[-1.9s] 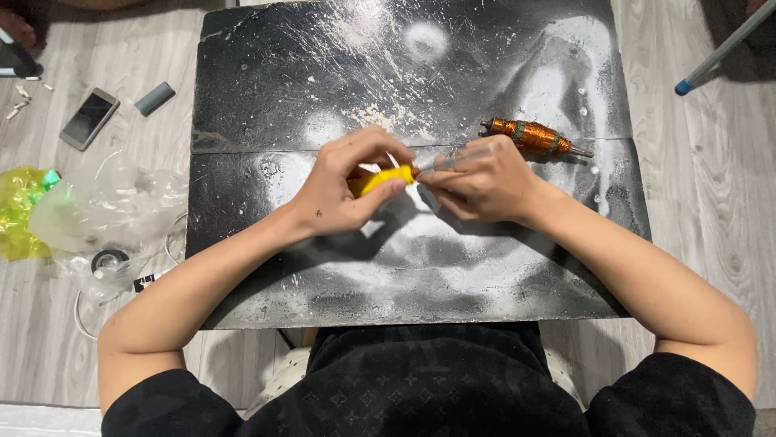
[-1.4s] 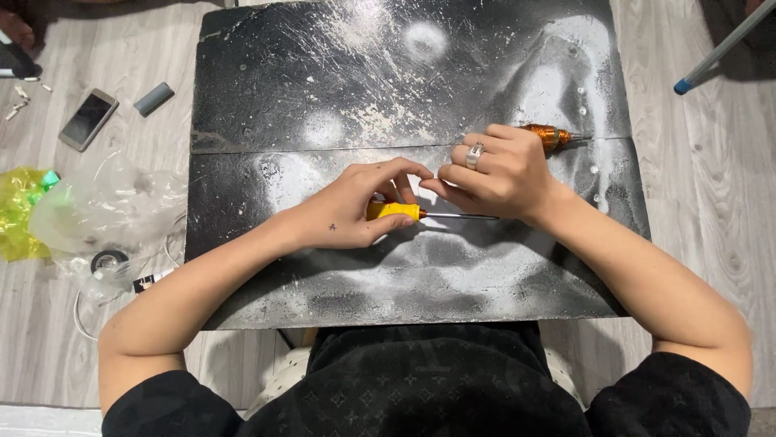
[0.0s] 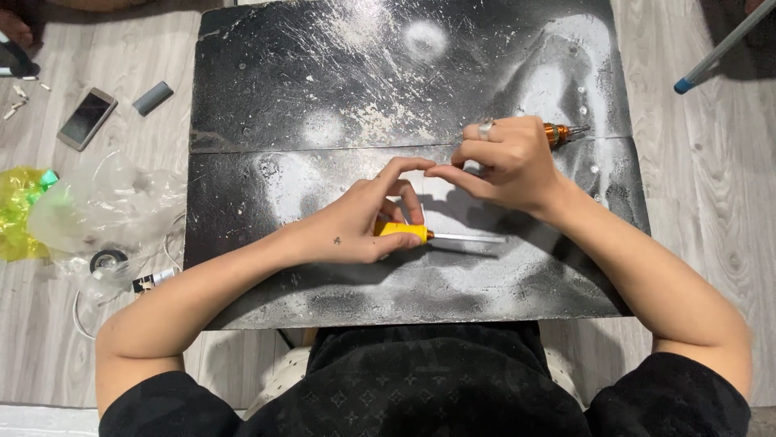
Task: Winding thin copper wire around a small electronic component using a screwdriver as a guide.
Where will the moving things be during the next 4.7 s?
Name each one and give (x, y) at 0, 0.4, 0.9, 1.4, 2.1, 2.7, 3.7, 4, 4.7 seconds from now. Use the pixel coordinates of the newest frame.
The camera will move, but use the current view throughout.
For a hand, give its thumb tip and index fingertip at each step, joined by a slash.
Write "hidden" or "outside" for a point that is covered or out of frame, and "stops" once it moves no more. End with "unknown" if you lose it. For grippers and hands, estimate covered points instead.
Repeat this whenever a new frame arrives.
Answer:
yellow and red screwdriver: (424, 234) (393, 170) (409, 195) (405, 191) (420, 214) (412, 202) (420, 225) (404, 192) (385, 135)
left hand: (415, 237)/(431, 167) (392, 170)/(402, 166) (404, 190)/(419, 155) (405, 196)/(411, 191) (411, 215)/(425, 165) (407, 206)/(414, 199) (409, 228)/(418, 178) (402, 191)/(406, 186) (385, 141)/(387, 129)
right hand: (433, 166)/(465, 168) (455, 158)/(478, 169) (441, 159)/(457, 168) (447, 162)/(459, 175) (439, 161)/(449, 166) (434, 168)/(466, 174) (440, 158)/(441, 159) (444, 164)/(451, 169) (445, 176)/(458, 177)

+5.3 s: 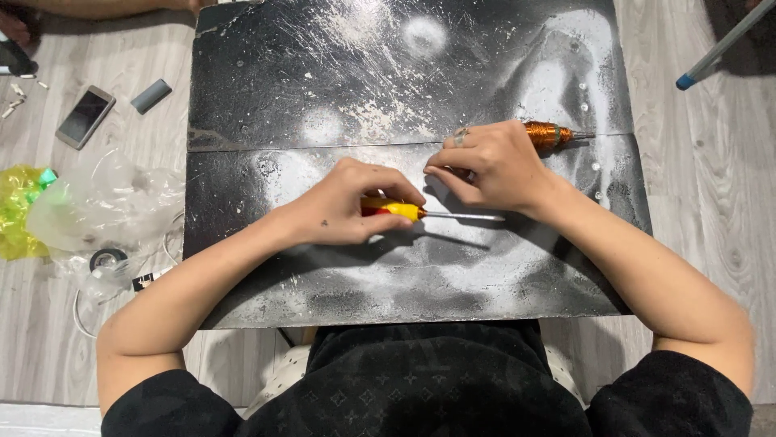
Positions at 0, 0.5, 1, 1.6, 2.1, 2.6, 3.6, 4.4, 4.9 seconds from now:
yellow and red screwdriver: (417, 212) (416, 213) (385, 133) (419, 210) (412, 203) (394, 145) (421, 226) (378, 134) (424, 228)
left hand: (409, 221)/(420, 205) (410, 223)/(428, 181) (380, 140)/(394, 133) (410, 216)/(424, 154) (410, 210)/(417, 204) (385, 142)/(398, 127) (417, 228)/(419, 215) (383, 142)/(387, 124) (413, 239)/(416, 172)
right hand: (435, 165)/(444, 170) (436, 168)/(457, 171) (436, 166)/(444, 167) (432, 163)/(450, 165) (432, 166)/(466, 169) (437, 166)/(447, 169) (425, 160)/(469, 162) (435, 173)/(442, 177) (427, 161)/(434, 163)

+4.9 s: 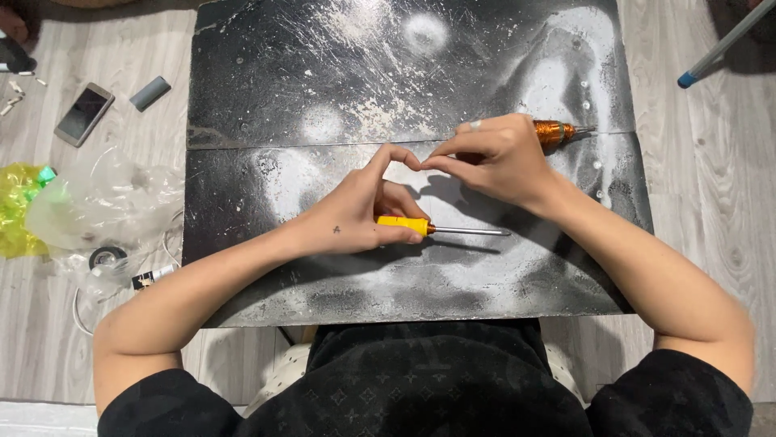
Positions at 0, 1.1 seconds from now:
yellow and red screwdriver: (426, 227) (375, 113)
left hand: (414, 238)/(418, 170) (370, 117)/(373, 102)
right hand: (430, 159)/(437, 161) (436, 165)/(448, 172)

